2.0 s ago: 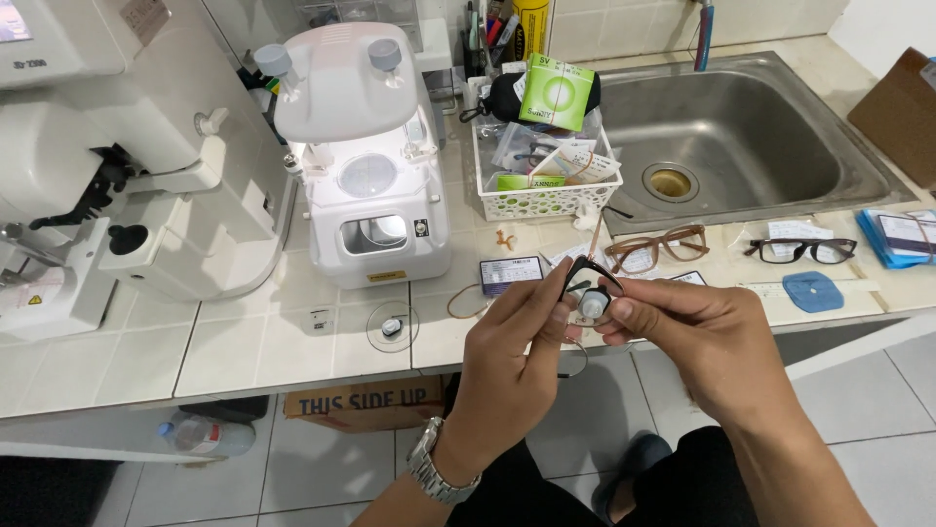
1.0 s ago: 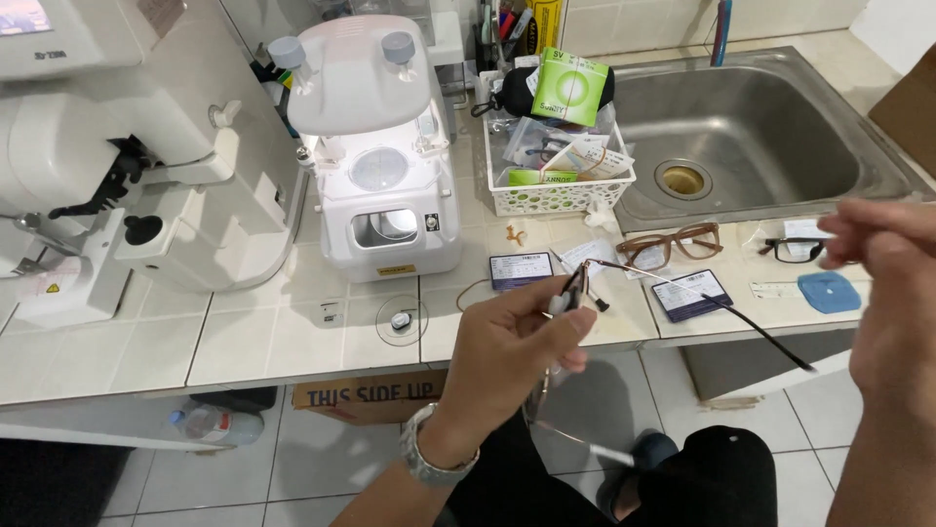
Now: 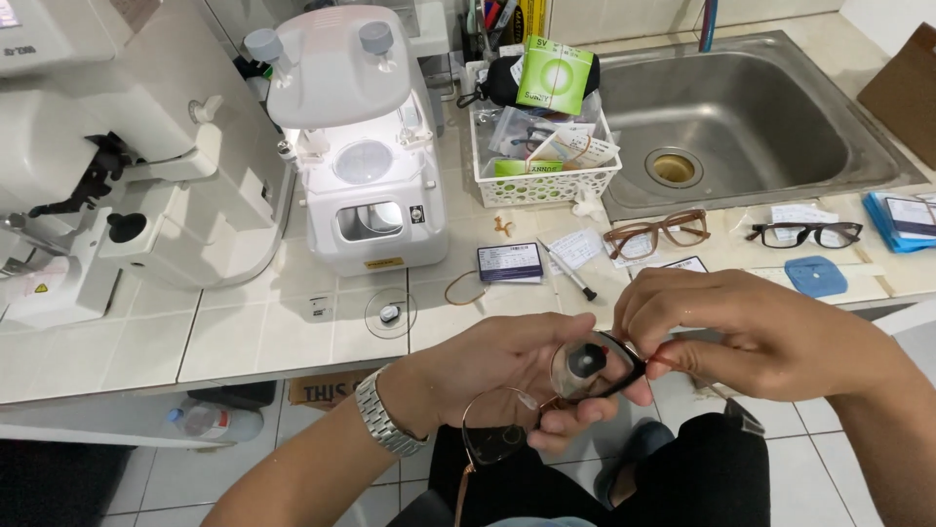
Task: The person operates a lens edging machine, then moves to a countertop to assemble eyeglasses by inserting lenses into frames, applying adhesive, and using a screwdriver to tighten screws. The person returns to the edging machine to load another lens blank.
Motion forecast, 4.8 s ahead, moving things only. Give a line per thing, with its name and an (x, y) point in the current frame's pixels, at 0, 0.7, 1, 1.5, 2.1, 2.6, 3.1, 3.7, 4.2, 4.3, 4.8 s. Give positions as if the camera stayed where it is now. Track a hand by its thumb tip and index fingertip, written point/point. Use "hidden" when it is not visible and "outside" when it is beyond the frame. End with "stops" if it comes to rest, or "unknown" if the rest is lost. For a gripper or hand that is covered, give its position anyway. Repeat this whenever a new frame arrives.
black and gold eyeglasses with blocked lens: (553, 392) (474, 395) (466, 387) (479, 387) (501, 362) (550, 278) (576, 255) (576, 240) stops
left hand: (594, 321)/(641, 406) (468, 339)/(501, 357) (460, 333)/(491, 348) (469, 331)/(503, 346) (495, 327)/(518, 317) (581, 282)/(547, 234) (601, 256)/(558, 213) (599, 243)/(559, 201) (600, 250)/(566, 208) stops
right hand: (660, 353)/(635, 369) (578, 296)/(562, 291) (566, 297)/(558, 298) (567, 300)/(564, 301) (580, 288)/(576, 288) (735, 247)/(731, 269) (630, 235)/(612, 246) (596, 221)/(583, 226) (596, 219)/(595, 222) stops

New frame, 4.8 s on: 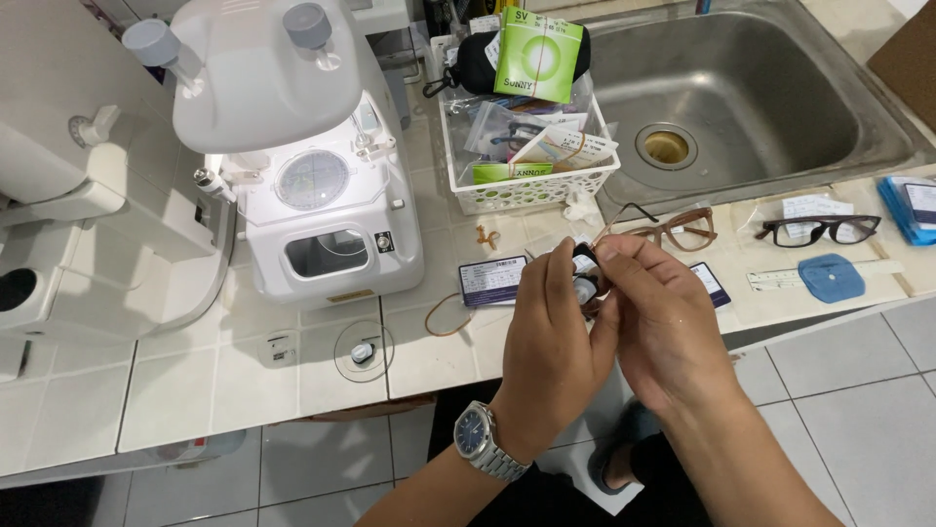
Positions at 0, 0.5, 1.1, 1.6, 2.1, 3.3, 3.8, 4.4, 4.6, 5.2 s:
black and gold eyeglasses with blocked lens: (586, 281) (577, 282) (570, 278) (519, 245) (425, 244) (264, 352) (348, 364) (419, 352) (421, 347) (401, 361)
small silver screwdriver with black cap: (535, 305) (535, 305) (535, 305) (535, 305) (535, 305) (579, 280) (578, 298) stops
left hand: (611, 293)/(569, 241) (604, 289)/(558, 241) (597, 285)/(554, 238) (542, 233)/(514, 211) (418, 221)/(422, 187) (208, 328)/(244, 292) (311, 340)/(338, 313) (393, 336)/(415, 294) (399, 335)/(414, 293) (361, 333)/(401, 306)
right hand: (606, 252)/(603, 251) (594, 243)/(593, 239) (584, 239)/(579, 237) (595, 234)/(572, 224) (679, 287)/(663, 271) (617, 293)/(607, 265) (660, 319)/(648, 302) outside outside outside

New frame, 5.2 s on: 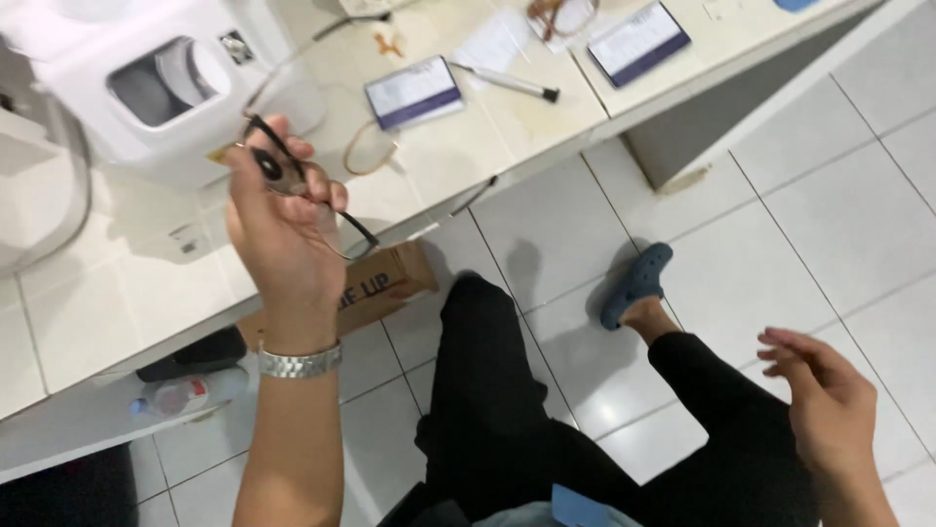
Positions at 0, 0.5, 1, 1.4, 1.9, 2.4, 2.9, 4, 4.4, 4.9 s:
black and gold eyeglasses with blocked lens: (307, 190) (303, 201) (327, 166) (350, 145) (420, 55) outside outside outside outside outside
small silver screwdriver with black cap: (507, 81) (465, 69) (493, 68) stops
left hand: (233, 154)/(285, 123) (229, 174)/(279, 143) (271, 138)/(316, 108) (299, 111)/(334, 87) outside outside outside outside outside outside
right hand: (780, 351)/(768, 336) (453, 73)/(434, 67) (433, 75)/(422, 75) (429, 81)/(439, 75) outside outside outside outside outside outside

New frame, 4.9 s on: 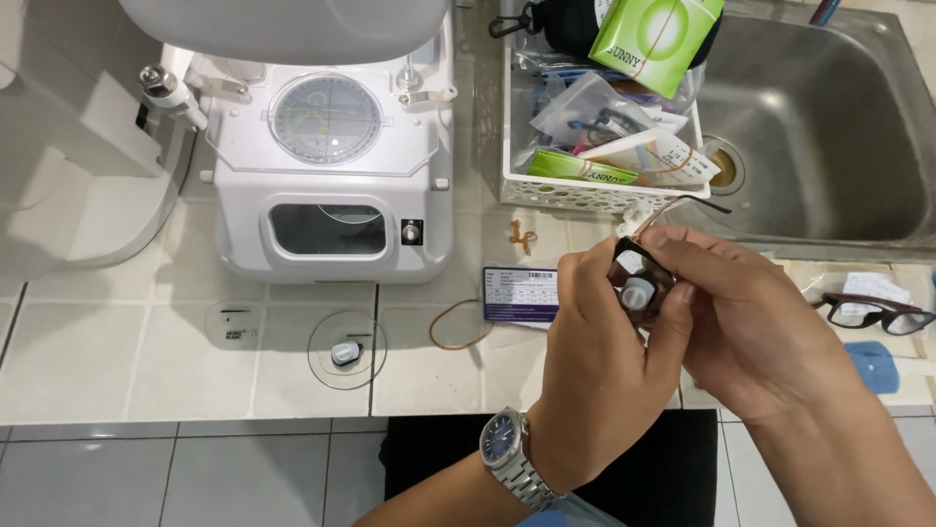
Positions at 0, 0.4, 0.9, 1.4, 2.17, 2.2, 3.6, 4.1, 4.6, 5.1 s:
black and gold eyeglasses with blocked lens: (636, 290) (628, 285) (621, 282) (619, 282) (623, 281) (622, 281) (576, 278) (564, 271) (569, 261) (581, 251)
small silver screwdriver with black cap: (623, 347) (623, 347) (623, 347) (623, 347) (623, 347) (623, 347) (623, 347) (630, 339) (745, 380) (773, 223)
left hand: (685, 298)/(619, 238) (675, 290)/(616, 234) (666, 286)/(608, 232) (657, 286)/(607, 231) (659, 282)/(613, 236) (660, 283)/(614, 237) (603, 239)/(575, 232) (584, 219)/(563, 219) (584, 205)/(576, 218) (602, 198)/(597, 220)
right hand: (652, 239)/(648, 256) (640, 234)/(641, 247) (630, 228)/(633, 245) (631, 228)/(629, 250) (632, 230)/(641, 242) (633, 230)/(639, 240) (755, 429)/(726, 450) (622, 352)/(618, 324) (794, 412)/(769, 377) (816, 257)/(778, 200)

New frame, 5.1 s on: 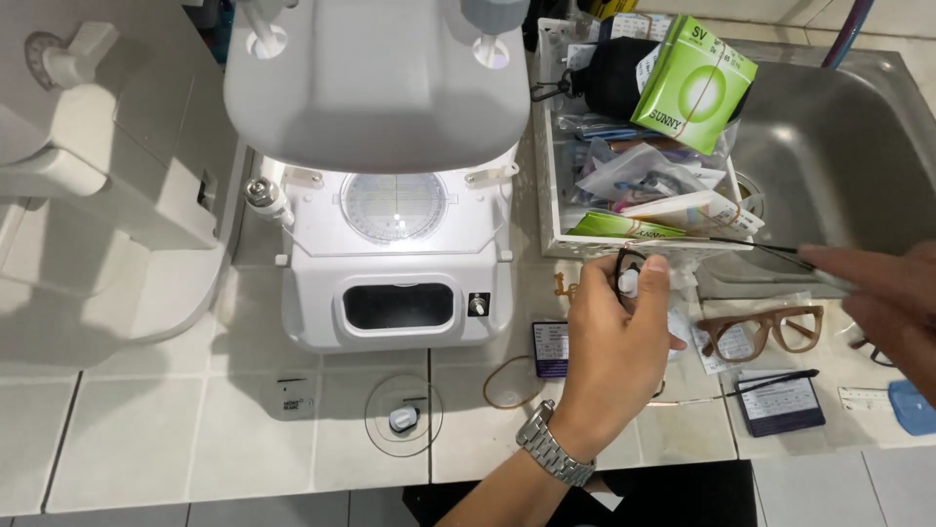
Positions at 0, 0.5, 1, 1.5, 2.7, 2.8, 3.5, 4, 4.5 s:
black and gold eyeglasses with blocked lens: (635, 307) (629, 290) (629, 282) (631, 283) stops
small silver screwdriver with black cap: (819, 272) (680, 226) (678, 226) (684, 229) (687, 220) (691, 214) (693, 215) (705, 211) (702, 221)
left hand: (658, 259)/(646, 274) (649, 247)/(627, 244) (648, 242)/(629, 247) (650, 244)/(630, 249) (653, 249)/(631, 252) stops
right hand: (859, 300)/(815, 244) (706, 239)/(653, 218) (703, 241)/(653, 225) (707, 243)/(659, 230) (691, 236)/(687, 229) (681, 232)/(676, 220) (682, 231)/(680, 224) (679, 220)/(707, 227) (703, 240)/(682, 224)

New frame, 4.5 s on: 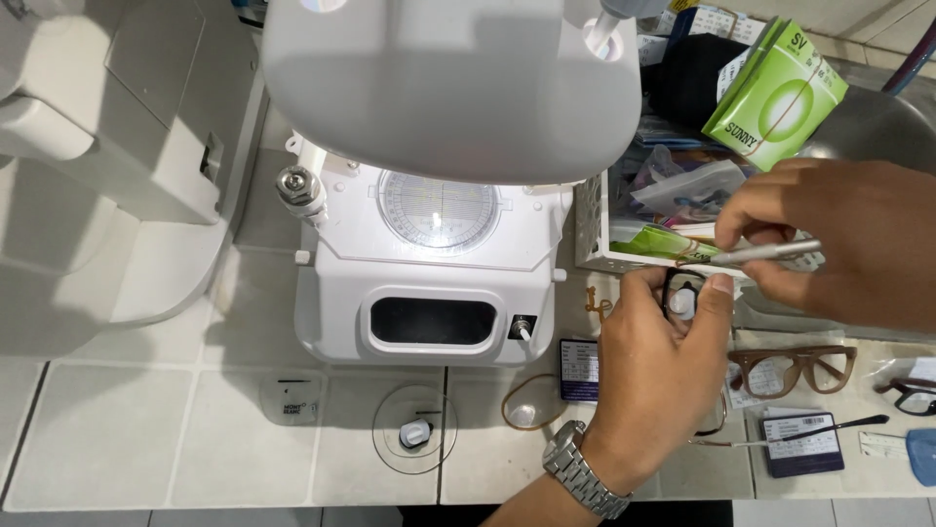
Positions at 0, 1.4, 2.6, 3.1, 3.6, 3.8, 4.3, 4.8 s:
black and gold eyeglasses with blocked lens: (686, 322) (685, 322) (699, 350) (807, 488) (802, 497) (822, 522) stops
small silver screwdriver with black cap: (763, 253) (763, 246) (820, 270) (798, 475) outside stops
left hand: (722, 280)/(683, 285) (719, 281)/(683, 284) (758, 332)/(696, 300) outside/(820, 391) outside outside outside/(905, 512) outside
right hand: (755, 271)/(732, 250) (724, 250)/(741, 260) (785, 239)/(792, 263) (730, 423)/(723, 386) (813, 488)/(775, 465) (828, 508)/(819, 500) (834, 508)/(831, 507) (839, 512)/(832, 510)

